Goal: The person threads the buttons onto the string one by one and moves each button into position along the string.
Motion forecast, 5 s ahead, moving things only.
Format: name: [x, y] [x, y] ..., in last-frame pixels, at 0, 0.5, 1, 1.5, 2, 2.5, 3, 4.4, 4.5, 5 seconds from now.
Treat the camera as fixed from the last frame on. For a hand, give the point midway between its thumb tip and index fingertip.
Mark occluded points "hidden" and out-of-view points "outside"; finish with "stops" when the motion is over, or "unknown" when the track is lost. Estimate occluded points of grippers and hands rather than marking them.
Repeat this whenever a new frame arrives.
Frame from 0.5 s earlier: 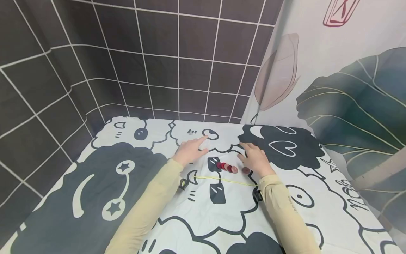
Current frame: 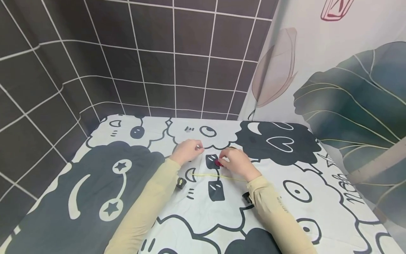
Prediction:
yellow string: [227, 178] [227, 178] [258, 183] [205, 171] [226, 173] [227, 174] [227, 174] [232, 176] stops
dark red button: [217, 163] [217, 163] [217, 163] [217, 163] [217, 163] [219, 162] [218, 163] [221, 147] stops
left hand: [206, 149] [203, 152] [199, 151] [204, 155] [214, 164] [223, 166] [220, 167] [224, 151] stops
right hand: [222, 161] [200, 176] [199, 175] [205, 171] [220, 161] [229, 159] [231, 159] [228, 150] stops

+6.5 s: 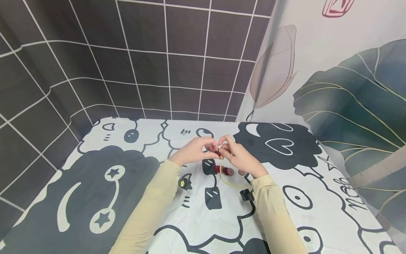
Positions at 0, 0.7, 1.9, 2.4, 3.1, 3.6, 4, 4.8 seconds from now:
yellow string: [225, 181] [224, 181] [234, 177] [237, 163] [229, 159] [227, 162] [226, 166] [226, 173]
dark red button: [219, 153] [219, 156] [225, 155] [233, 154] [240, 159] [247, 162] [250, 166] [256, 176]
left hand: [220, 155] [219, 155] [206, 155] [200, 160] [191, 159] [186, 163] stops
right hand: [222, 148] [223, 150] [232, 155] [241, 155] [248, 159] [255, 164] [259, 168] [266, 179]

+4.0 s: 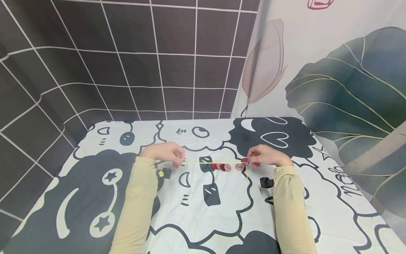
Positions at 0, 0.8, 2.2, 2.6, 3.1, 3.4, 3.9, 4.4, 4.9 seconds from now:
yellow string: [222, 163] [222, 169] [225, 169] [229, 170] [229, 169] [232, 168] [234, 168] stops
dark red button: [245, 162] [252, 171] hidden hidden hidden [250, 171] stops
left hand: [181, 164] [183, 165] [205, 152] [207, 152] [213, 160] [218, 165] [218, 170] stops
right hand: [254, 163] [262, 173] [210, 156] [214, 155] [219, 155] [222, 154] [224, 153] [224, 151] [228, 152]

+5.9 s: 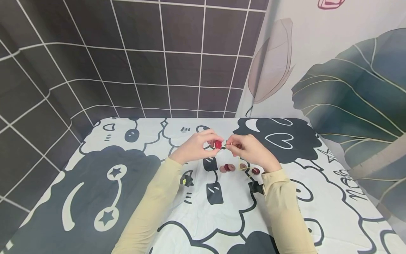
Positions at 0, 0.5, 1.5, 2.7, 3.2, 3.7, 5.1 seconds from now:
yellow string: [242, 167] [242, 168] [241, 166] [239, 166] [239, 165] [239, 156] [230, 152]
bright red button: [218, 145] [219, 143] [220, 140] [222, 137] [222, 139] [227, 139] [247, 158]
left hand: [223, 146] [224, 146] [227, 143] [223, 139] [220, 137] [212, 132] [196, 143]
right hand: [230, 149] [227, 148] [225, 144] [226, 140] [228, 141] [232, 141] [254, 160]

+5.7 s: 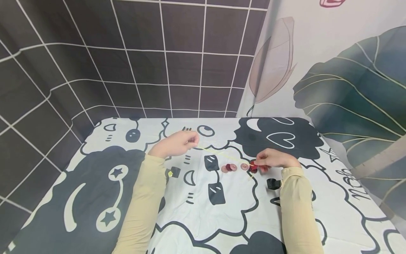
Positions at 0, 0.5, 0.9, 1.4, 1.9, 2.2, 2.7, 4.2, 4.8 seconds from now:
yellow string: [230, 153] [230, 154] [230, 155] [227, 162] [220, 156] [234, 166] [236, 167] [243, 167] [244, 167]
pink button: [225, 169] [225, 169] [225, 169] [225, 169] [225, 169] [225, 169] [225, 169] [220, 156] [220, 151]
left hand: [197, 145] [196, 146] [197, 146] [203, 143] [212, 142] [216, 143] [224, 159] [225, 164] [223, 152]
right hand: [261, 168] [262, 170] [262, 167] [241, 144] [214, 145] [219, 147] [223, 149] [233, 153] [232, 155]

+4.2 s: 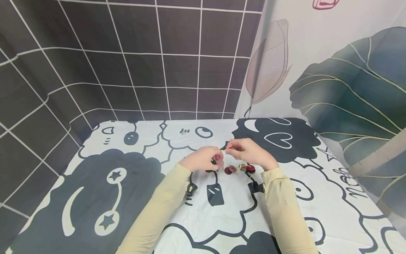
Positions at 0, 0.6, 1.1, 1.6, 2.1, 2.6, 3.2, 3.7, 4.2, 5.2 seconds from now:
yellow string: [241, 167] [241, 167] [242, 167] [241, 168] [241, 167] [242, 167] [242, 167] [238, 168] [240, 156] [235, 154]
pink button: [218, 157] [217, 152] [218, 152] [219, 152] [220, 150] [221, 147] [225, 145] [227, 146] [236, 148] [245, 160]
left hand: [223, 164] [221, 153] [221, 153] [223, 154] [224, 152] [225, 149] [223, 148] [220, 146] [213, 143] [209, 141]
right hand: [230, 154] [230, 156] [228, 155] [226, 155] [226, 153] [227, 151] [227, 148] [231, 147] [239, 150] [250, 161]

